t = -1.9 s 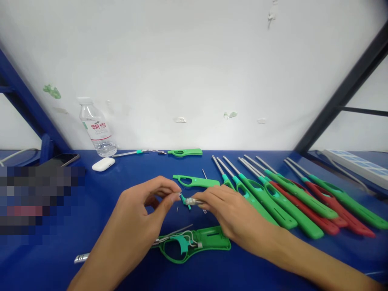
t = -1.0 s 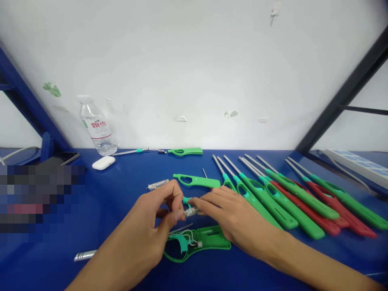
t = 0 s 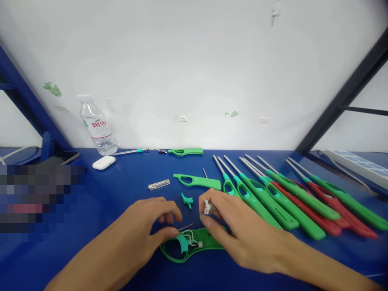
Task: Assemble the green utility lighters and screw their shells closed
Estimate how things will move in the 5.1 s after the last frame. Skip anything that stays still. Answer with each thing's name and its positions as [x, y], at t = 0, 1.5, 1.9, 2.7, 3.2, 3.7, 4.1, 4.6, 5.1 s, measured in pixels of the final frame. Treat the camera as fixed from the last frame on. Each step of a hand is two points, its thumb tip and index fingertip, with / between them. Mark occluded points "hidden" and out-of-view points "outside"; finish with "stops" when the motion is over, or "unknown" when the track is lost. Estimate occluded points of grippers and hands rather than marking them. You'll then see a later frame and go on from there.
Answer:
clear lighter fuel tank: [209, 208] [209, 228] [209, 231] [207, 226] [209, 229] [202, 215] [200, 219] stops
left hand: [174, 226]/[179, 225] [167, 233]/[174, 248] [159, 222]/[166, 235] [164, 227]/[169, 239] [184, 224]/[191, 229] [183, 214]/[189, 224] [184, 219]/[188, 231] stops
right hand: [203, 216]/[202, 218] [200, 232]/[204, 239] [199, 239]/[196, 243] [202, 225]/[190, 222] [204, 224]/[196, 229] [201, 219]/[200, 221] [202, 222]/[204, 230] [201, 224]/[204, 231] [200, 227]/[205, 232]

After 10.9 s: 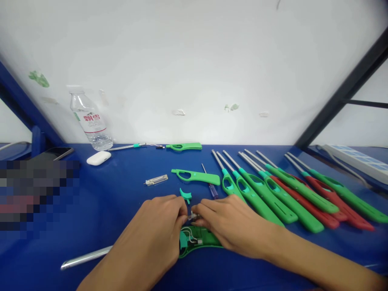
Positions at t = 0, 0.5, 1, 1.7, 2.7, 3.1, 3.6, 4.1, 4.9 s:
left hand: [178, 214]/[182, 228] [179, 213]/[182, 228] [178, 214]/[181, 229] [153, 226]/[162, 225] [146, 229]/[151, 238] [147, 230]/[151, 230] [149, 231]/[152, 230] [145, 231]/[146, 238] [141, 234]/[150, 242]
right hand: [198, 221]/[201, 224] [201, 221]/[201, 224] [200, 222]/[202, 224] [195, 227]/[195, 219] [192, 230]/[198, 227] stops

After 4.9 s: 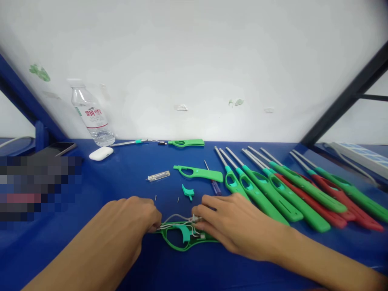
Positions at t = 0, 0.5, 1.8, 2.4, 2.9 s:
left hand: [144, 229]/[152, 237] [151, 220]/[157, 232] [155, 223]/[170, 229] stops

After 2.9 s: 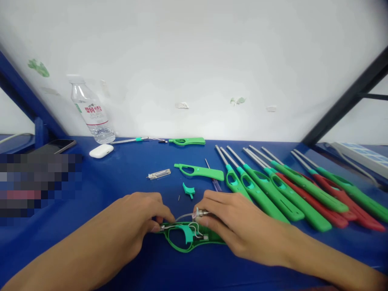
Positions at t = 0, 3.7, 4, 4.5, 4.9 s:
clear lighter fuel tank: [202, 213] [207, 224] stops
left hand: [155, 219]/[172, 228] [166, 227]/[178, 237] [164, 223]/[183, 231] [163, 226]/[182, 229] [158, 226]/[181, 229]
right hand: [198, 218]/[196, 224] [211, 222]/[206, 227] [212, 222]/[207, 229] [212, 221]/[213, 232] [212, 221]/[210, 231]

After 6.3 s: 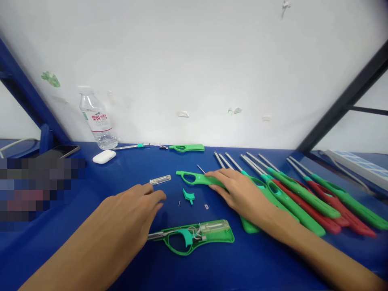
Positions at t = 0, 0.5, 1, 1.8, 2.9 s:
green lighter body with metal nozzle: [195, 236] [195, 236] [193, 243] [194, 243] [197, 206]
green lighter shell cover: [202, 179] [196, 203] [199, 232] [200, 235] [202, 201]
left hand: [150, 206]/[161, 206] [146, 211]/[165, 197] [152, 229]/[164, 233] [152, 227]/[157, 241] [143, 206]/[154, 191]
right hand: [212, 184]/[205, 176] [208, 208]/[198, 193] [215, 245]/[204, 230] [212, 252]/[214, 239] [201, 200]/[210, 215]

